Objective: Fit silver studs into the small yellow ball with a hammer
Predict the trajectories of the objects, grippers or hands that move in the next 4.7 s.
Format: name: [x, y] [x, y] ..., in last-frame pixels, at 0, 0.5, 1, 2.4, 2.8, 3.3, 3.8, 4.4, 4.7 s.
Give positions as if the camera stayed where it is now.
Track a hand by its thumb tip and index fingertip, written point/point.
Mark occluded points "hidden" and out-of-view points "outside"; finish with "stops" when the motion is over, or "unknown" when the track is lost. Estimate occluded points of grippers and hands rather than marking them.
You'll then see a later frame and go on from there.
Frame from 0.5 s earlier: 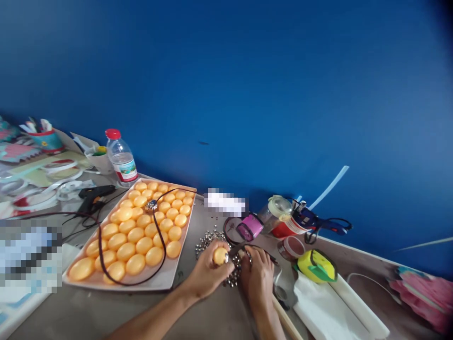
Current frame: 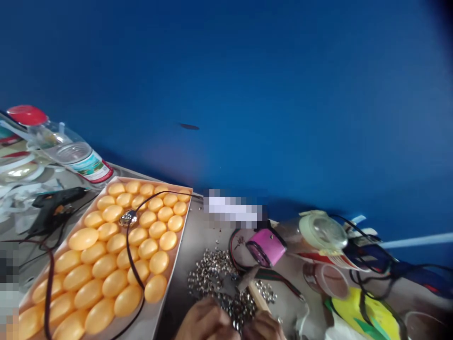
small yellow ball: [221, 333] outside outside outside outside outside outside outside outside
left hand: [229, 335]/outside outside outside outside outside outside outside outside outside

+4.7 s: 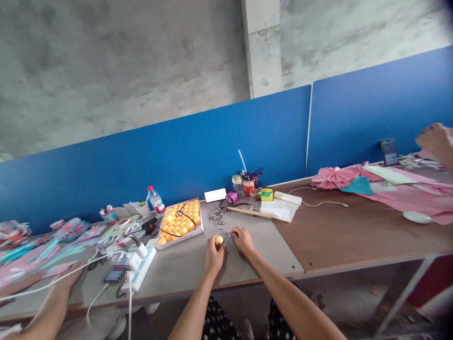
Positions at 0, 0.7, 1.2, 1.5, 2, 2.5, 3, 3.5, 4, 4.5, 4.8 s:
small yellow ball: [219, 240] [221, 243] [219, 242] [221, 244] [219, 244] [222, 245] [220, 248] [224, 246] stops
left hand: [222, 244]/[219, 236] [226, 249]/[223, 239] [223, 247]/[219, 237] [224, 247]/[221, 237] [225, 249]/[221, 238] [221, 244]/[222, 238] [224, 250]/[222, 242] [227, 251]/[225, 243] stops
right hand: [234, 233]/[230, 235] [235, 238]/[230, 238] [234, 239]/[231, 239] [233, 243]/[230, 242] [233, 247]/[229, 246] [234, 246]/[230, 245] [234, 245]/[231, 244] [231, 244]/[229, 243] [230, 246]/[228, 246] stops

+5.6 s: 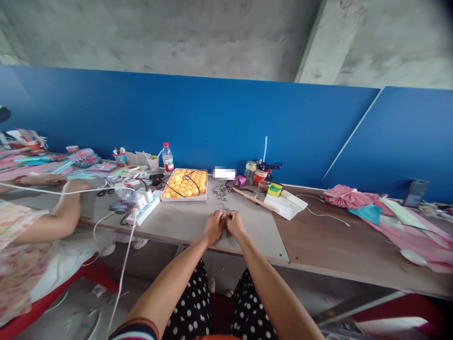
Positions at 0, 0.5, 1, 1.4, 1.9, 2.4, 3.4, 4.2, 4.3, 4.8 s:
right hand: [227, 218]/[225, 220] [235, 211]/[233, 207] [237, 213]/[234, 216] stops

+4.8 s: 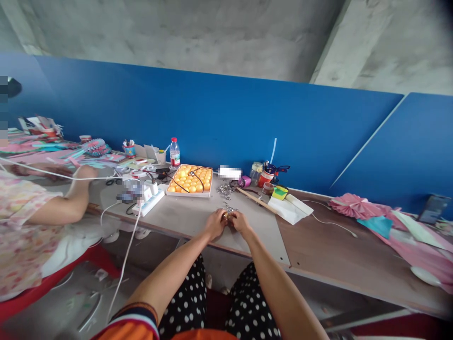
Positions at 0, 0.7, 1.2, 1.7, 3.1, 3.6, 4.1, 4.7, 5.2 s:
right hand: [229, 217]/[228, 220] [241, 216]/[238, 212] [236, 216]/[233, 214] [240, 216]/[237, 218] [235, 217]/[233, 216] [233, 219]/[231, 219] stops

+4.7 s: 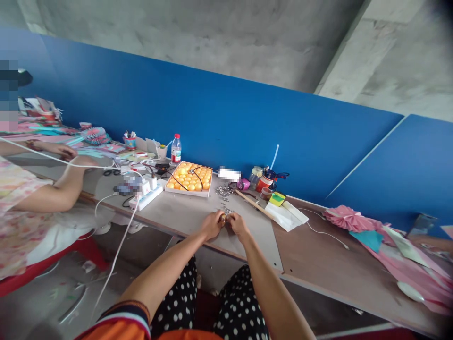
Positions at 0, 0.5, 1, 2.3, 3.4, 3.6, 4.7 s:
right hand: [227, 217]/[226, 219] [227, 219]/[225, 219] [227, 220]/[226, 218] [234, 227]/[230, 230] [235, 219]/[235, 217] stops

